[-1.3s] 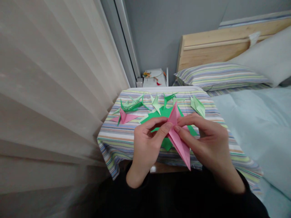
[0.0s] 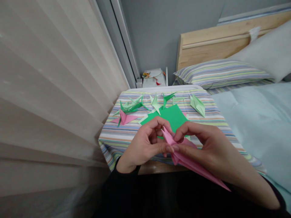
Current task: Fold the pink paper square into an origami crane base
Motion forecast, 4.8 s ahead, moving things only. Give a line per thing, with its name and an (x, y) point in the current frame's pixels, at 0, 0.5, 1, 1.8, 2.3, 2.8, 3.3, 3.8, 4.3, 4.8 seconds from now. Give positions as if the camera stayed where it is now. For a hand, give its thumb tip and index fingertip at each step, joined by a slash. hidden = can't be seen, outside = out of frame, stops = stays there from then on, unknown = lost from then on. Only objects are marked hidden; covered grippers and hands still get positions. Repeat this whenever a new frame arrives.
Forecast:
pink origami paper: (189, 159) (187, 159) (190, 145) (188, 147) (183, 137) (180, 129) (178, 133) (176, 131) (182, 133) (175, 129)
left hand: (181, 153)/(170, 133) (176, 143)/(169, 138) (172, 134)/(173, 133) (167, 133)/(171, 137) (162, 127)/(167, 134) (158, 125)/(163, 130) (158, 127)/(163, 130) (159, 128)/(164, 132) (160, 129)/(164, 133) (163, 130)/(169, 137)
right hand: (170, 146)/(176, 147) (172, 144)/(177, 150) (176, 136)/(177, 138) (175, 135)/(174, 140) (180, 130)/(181, 139) (186, 128)/(180, 133) (183, 131)/(178, 137) (176, 134)/(177, 140) (182, 131)/(182, 136) (174, 131)/(175, 137)

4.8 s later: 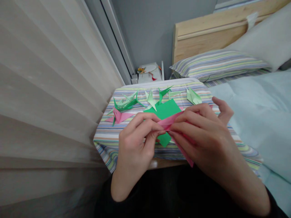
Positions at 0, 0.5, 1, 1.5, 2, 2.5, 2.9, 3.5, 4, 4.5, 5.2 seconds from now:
pink origami paper: (170, 125) (173, 121) (174, 113) (170, 113) (170, 114) (169, 107) (168, 107) (170, 114) (169, 122) (170, 126) (174, 143)
left hand: (158, 127)/(164, 134) (153, 122)/(157, 127) (159, 122)/(157, 122) (167, 127)/(155, 110) (164, 129)/(157, 113) (161, 128)/(155, 109) (153, 126)/(157, 110) (160, 130)/(165, 121) (162, 131)/(164, 130) (163, 132)/(165, 126) (162, 127)/(164, 122)
right hand: (170, 128)/(171, 134) (173, 122)/(176, 126) (181, 118)/(181, 124) (179, 122)/(178, 126) (181, 121)/(178, 127) (178, 122)/(174, 128) (172, 122)/(170, 127) (168, 125)/(167, 132) (170, 125)/(169, 129) (173, 124)/(174, 131) (169, 128)/(168, 132)

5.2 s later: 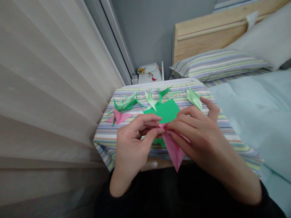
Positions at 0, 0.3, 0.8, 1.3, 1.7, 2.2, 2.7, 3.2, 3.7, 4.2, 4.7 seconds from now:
pink origami paper: (173, 143) (173, 145) (172, 138) (168, 127) (166, 126) (163, 125) (166, 124) (166, 127) (166, 130) (166, 127) (171, 115)
left hand: (161, 127)/(163, 122) (163, 127)/(165, 126) (156, 123)/(156, 118) (161, 132)/(166, 132) (161, 129)/(164, 129) (154, 130)/(158, 134) (155, 128)/(158, 131) (154, 130)/(157, 132) (155, 132)/(157, 134) (151, 131)/(154, 133) (145, 122)/(150, 125)
right hand: (168, 128)/(167, 132) (169, 127)/(169, 133) (171, 127)/(170, 133) (170, 128)/(172, 137) (165, 126)/(169, 133) (167, 124)/(170, 132) (170, 120)/(172, 127) (173, 121)/(174, 129) (172, 124)/(174, 133) (177, 124)/(175, 133) (181, 115)/(180, 104)

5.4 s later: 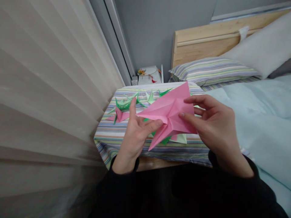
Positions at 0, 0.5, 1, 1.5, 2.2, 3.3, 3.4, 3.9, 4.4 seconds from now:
pink origami paper: (169, 115) (169, 115) (167, 115) (166, 114) (166, 111) (167, 117) (166, 116) (164, 112) (180, 131)
left hand: (163, 119)/(143, 96) (161, 119)/(161, 115) (155, 110)/(157, 111) (165, 119)/(157, 112) (161, 114)/(157, 112) (167, 125)/(162, 116) (165, 123)/(160, 117) (161, 117)/(153, 113) (170, 119)/(172, 124)
right hand: (179, 113)/(184, 103) (180, 112)/(186, 100) (180, 111)/(185, 102) (176, 115)/(182, 100) (180, 108)/(188, 99) (179, 111)/(183, 105) (179, 112)/(185, 108) (178, 112)/(182, 117) (172, 118)/(174, 123)

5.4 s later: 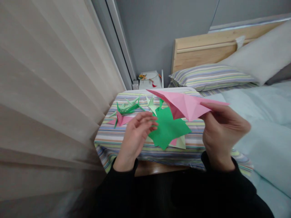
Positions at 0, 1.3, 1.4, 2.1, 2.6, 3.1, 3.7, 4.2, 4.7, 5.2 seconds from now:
pink origami paper: (186, 105) (151, 112) (152, 113) (158, 120) (153, 128) (154, 133) (152, 127) (152, 137) (155, 115) (154, 117)
left hand: (157, 122)/(154, 116) (160, 116)/(154, 113) (160, 116)/(149, 108) (157, 131)/(164, 128) (153, 132)/(158, 131) (156, 137)/(156, 134) (154, 130)/(153, 130) (158, 138)/(158, 137) (157, 132)/(166, 117) (151, 123)/(157, 116)
right hand: (200, 109)/(203, 104) (175, 119)/(168, 119) (177, 120)/(169, 119) (171, 123)/(165, 124) (168, 126)/(161, 127) (166, 130)/(158, 131) (169, 126)/(169, 114) (163, 131)/(163, 132) (174, 118)/(173, 118) (176, 119)/(171, 118)

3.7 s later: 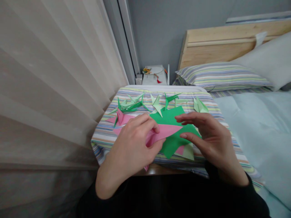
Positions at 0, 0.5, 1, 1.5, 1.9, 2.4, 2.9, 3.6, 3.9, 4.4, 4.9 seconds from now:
pink origami paper: (158, 133) (158, 146) (163, 120) (162, 122) (162, 123) (163, 121) (167, 121) (163, 128) (158, 131) stops
left hand: (160, 136)/(159, 136) (165, 149)/(165, 146) (164, 140)/(177, 125) (158, 130)/(168, 123) (164, 132)/(171, 131) (165, 133)/(168, 131) (165, 135)/(170, 140) (162, 137)/(164, 119) (163, 134)/(160, 110) (158, 130)/(155, 115) (161, 134)/(160, 122)
right hand: (179, 134)/(180, 121) (172, 140)/(172, 143) (185, 125)/(186, 126) (188, 127)/(184, 126) (189, 126)/(188, 125) (187, 125)/(190, 127) (187, 127)/(183, 124) (181, 141)/(175, 143) (171, 141)/(171, 134) (177, 129)/(177, 123) (179, 128)/(179, 130)

